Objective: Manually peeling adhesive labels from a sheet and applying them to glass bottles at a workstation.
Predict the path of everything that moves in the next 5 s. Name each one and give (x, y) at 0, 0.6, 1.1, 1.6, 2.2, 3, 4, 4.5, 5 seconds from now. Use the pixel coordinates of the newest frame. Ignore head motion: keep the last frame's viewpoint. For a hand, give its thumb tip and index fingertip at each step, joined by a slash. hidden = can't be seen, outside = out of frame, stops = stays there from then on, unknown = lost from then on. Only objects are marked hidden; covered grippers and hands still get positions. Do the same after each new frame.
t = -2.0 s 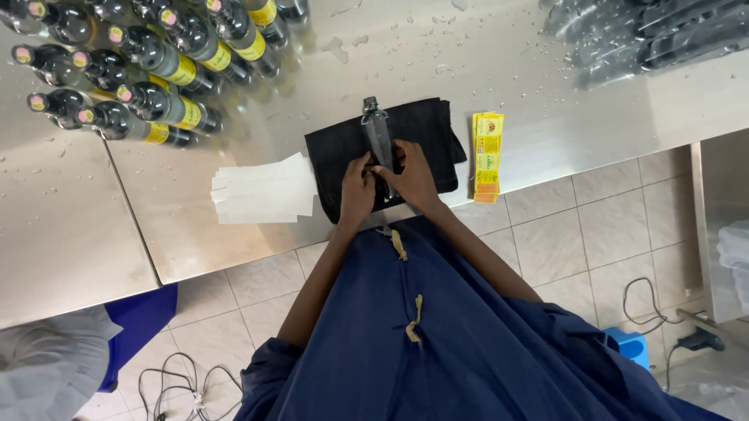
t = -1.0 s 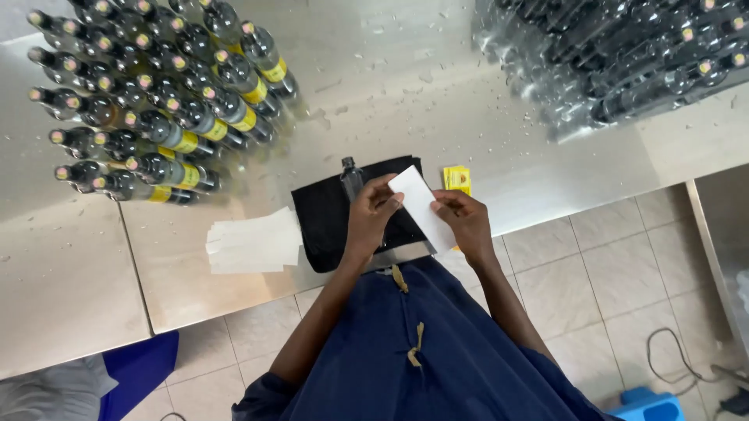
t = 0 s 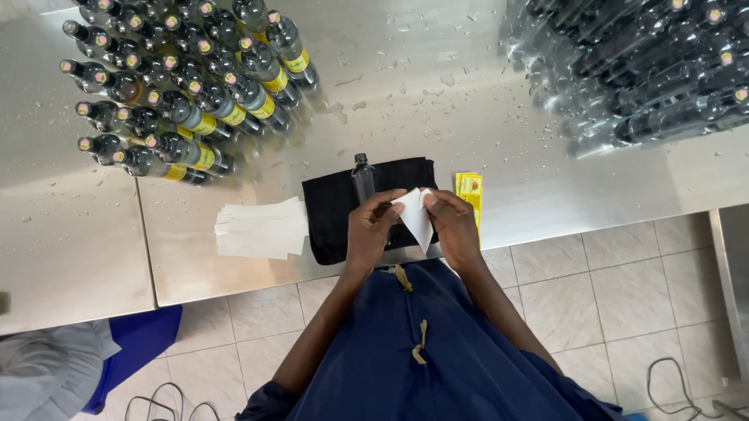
yellow adhesive label: (418, 216) (395, 215) (385, 187) (384, 207) (430, 181) (376, 210) (373, 199) stops
white backing paper strip: (412, 218) (398, 236) (378, 212) (368, 221) (259, 223) (262, 230) stops
left hand: (404, 204)/(402, 190) (392, 200)/(380, 169) (366, 208)/(372, 188) (357, 212)/(366, 203) (253, 227)/(223, 216) (360, 214)/(356, 210) (360, 200)/(354, 203) stops
right hand: (428, 197)/(423, 191) (413, 200)/(412, 187) (385, 207)/(387, 199) (367, 218)/(367, 212) (450, 185)/(448, 179) (393, 211)/(392, 217) (381, 195)/(389, 197) stops

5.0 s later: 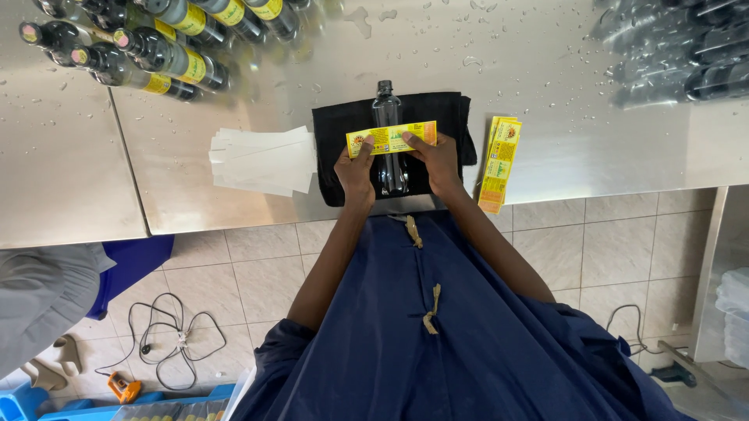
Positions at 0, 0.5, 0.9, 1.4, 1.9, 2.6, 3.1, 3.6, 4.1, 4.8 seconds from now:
clear capped bottle: (390, 138) (390, 138) (396, 132) (419, 118) (385, 136) (328, 168) (315, 200) (319, 162) (311, 117) (222, 58)
yellow adhesive label: (392, 138) (395, 140) (398, 134) (424, 144) (398, 160) (347, 175) (332, 179) (321, 182) (323, 118) (238, 62)
left hand: (373, 139)/(366, 139) (381, 137)/(372, 140) (384, 127)/(378, 130) (400, 144)/(395, 126) (372, 132)/(366, 98) (362, 136)/(319, 113) (380, 179)/(344, 140) (360, 181)/(321, 132) (348, 120)/(335, 116) (246, 77)/(212, 93)
right hand: (400, 134)/(407, 136) (400, 135)/(408, 138) (399, 160)/(404, 142) (390, 169)/(413, 144) (381, 191)/(397, 158) (364, 179)/(367, 143) (336, 204)/(335, 146) (342, 181)/(352, 149) (338, 155)/(342, 91) outside

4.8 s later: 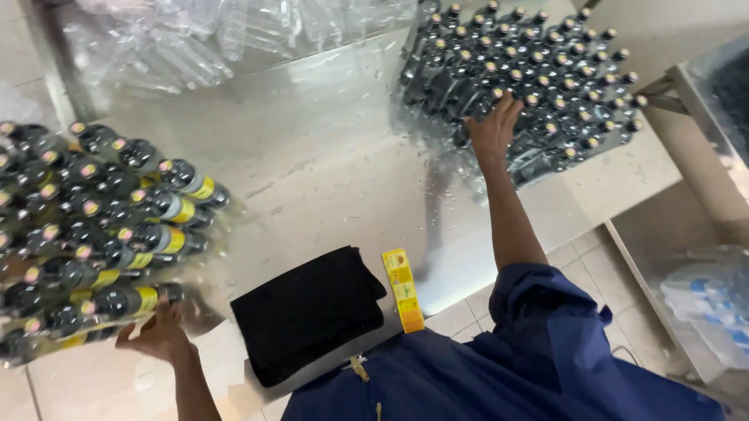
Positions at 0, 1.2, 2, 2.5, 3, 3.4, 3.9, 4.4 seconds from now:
clear capped bottle: (132, 301) (120, 292) stops
yellow adhesive label: (146, 299) (132, 291) stops
yellow adhesive label: (403, 290) (403, 290) (369, 299) (350, 310) (346, 318) (308, 310) (318, 304) (309, 332)
white backing paper strip: hidden hidden hidden hidden hidden (328, 322) (308, 324) (279, 355)
left hand: (163, 298)/(131, 324) (289, 330)/(278, 309) (339, 314)/(328, 289) (332, 307)/(330, 294) (334, 315)/(336, 305) (280, 306)/(284, 299) (278, 336)/(272, 321) (273, 340)/(290, 323)
right hand: (464, 117)/(505, 92) (311, 294)/(325, 270) (390, 309)/(390, 302) (345, 318)/(350, 293) (343, 307)/(343, 301) (358, 339)/(355, 326) (347, 293)/(343, 287) (295, 343)/(291, 336)

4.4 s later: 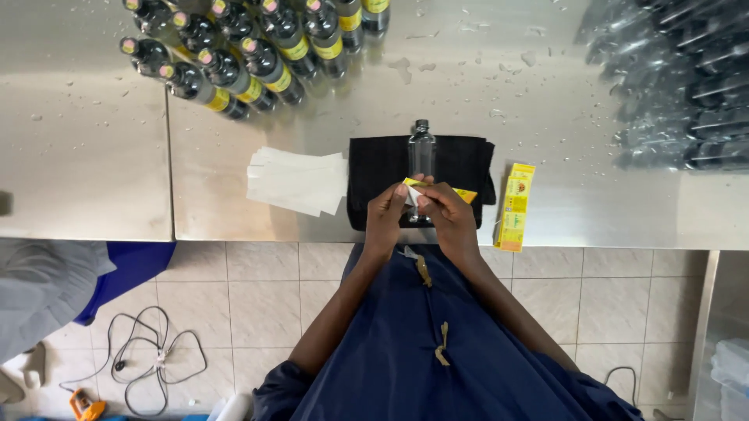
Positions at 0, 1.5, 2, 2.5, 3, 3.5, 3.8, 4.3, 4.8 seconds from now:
clear capped bottle: (421, 167) (421, 167) (421, 167) (421, 167) (421, 167) (421, 167) (421, 167) (423, 165) (448, 161)
yellow adhesive label: (440, 192) (429, 180) (426, 172) (424, 173) (424, 174) (423, 175) (423, 175) (417, 171) (445, 179)
white backing paper strip: (414, 196) (305, 174) (305, 174) (305, 174) (305, 174) (305, 174) (305, 174) hidden hidden
left hand: (407, 182)/(423, 176) (413, 177)/(405, 182) (412, 168)/(405, 175) (409, 169)/(402, 174) (408, 171)/(401, 176) (406, 174)/(399, 178) (406, 173)/(400, 178) (407, 167)/(396, 169) (420, 172)/(410, 163)
right hand: (421, 196)/(417, 189) (443, 176)/(443, 183) (441, 169)/(441, 170) (439, 170)/(440, 170) (439, 172)/(440, 172) (438, 172)/(440, 172) (436, 172)/(439, 173) (424, 185)/(433, 175) (413, 204)/(431, 182)

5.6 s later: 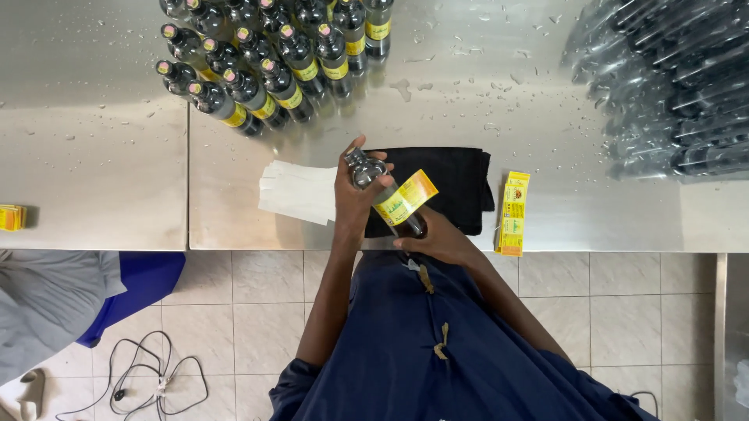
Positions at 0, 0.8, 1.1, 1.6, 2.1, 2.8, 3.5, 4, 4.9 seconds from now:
clear capped bottle: (387, 194) (383, 201) (377, 203) (397, 168) (315, 102) stops
clear capped bottle: hidden hidden hidden hidden hidden (671, 12) (432, 190) (443, 185) (436, 181)
yellow adhesive label: (398, 206) (405, 214) (394, 223) (411, 177) (322, 110) stops
left hand: (392, 179)/(359, 138) (411, 187)/(384, 176) (398, 190)/(375, 179) (413, 183)/(387, 153) (324, 113)/(281, 96) (377, 153)/(356, 145) (399, 216)/(398, 191) (395, 213)/(400, 192) (398, 204)/(392, 180)
right hand: (395, 244)/(398, 212) (387, 221)/(396, 185) (380, 242)/(390, 204) (410, 199)/(428, 155) (647, 116)/(692, 85) (635, 21)/outside (422, 160)/(438, 159) (445, 169)/(464, 163) (442, 192)/(446, 166)

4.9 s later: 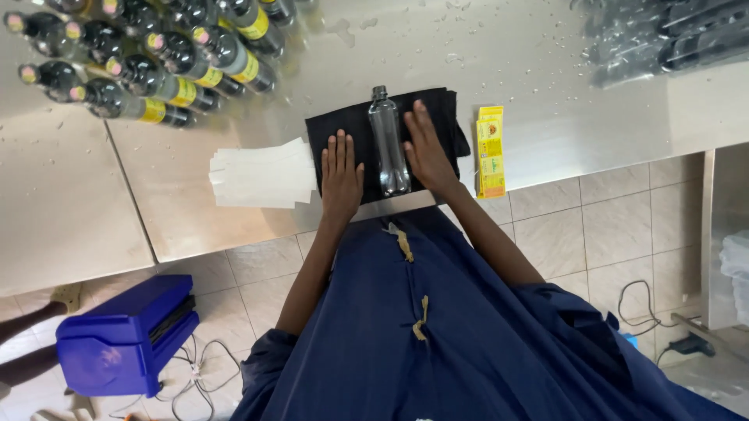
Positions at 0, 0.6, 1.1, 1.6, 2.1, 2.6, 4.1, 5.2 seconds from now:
yellow adhesive label: (490, 152) (490, 152) (489, 134) (440, 145) (438, 166) (389, 165) (449, 133) (391, 142)
white backing paper strip: hidden hidden hidden hidden hidden (394, 194) (255, 168) (265, 168)
left hand: (362, 163)/(350, 138) (362, 163)/(347, 137) (371, 157)/(373, 139) (428, 140)/(416, 126) (429, 158)/(423, 145) (375, 139)/(365, 115) (248, 173)/(216, 165) (373, 141)/(367, 147)
right hand: (405, 142)/(404, 111) (416, 169)/(422, 137) (479, 146)/(480, 142) (432, 159)/(439, 129) (433, 154)/(434, 144) (445, 144)/(440, 133) (468, 136)/(464, 130) (398, 141)/(403, 142)

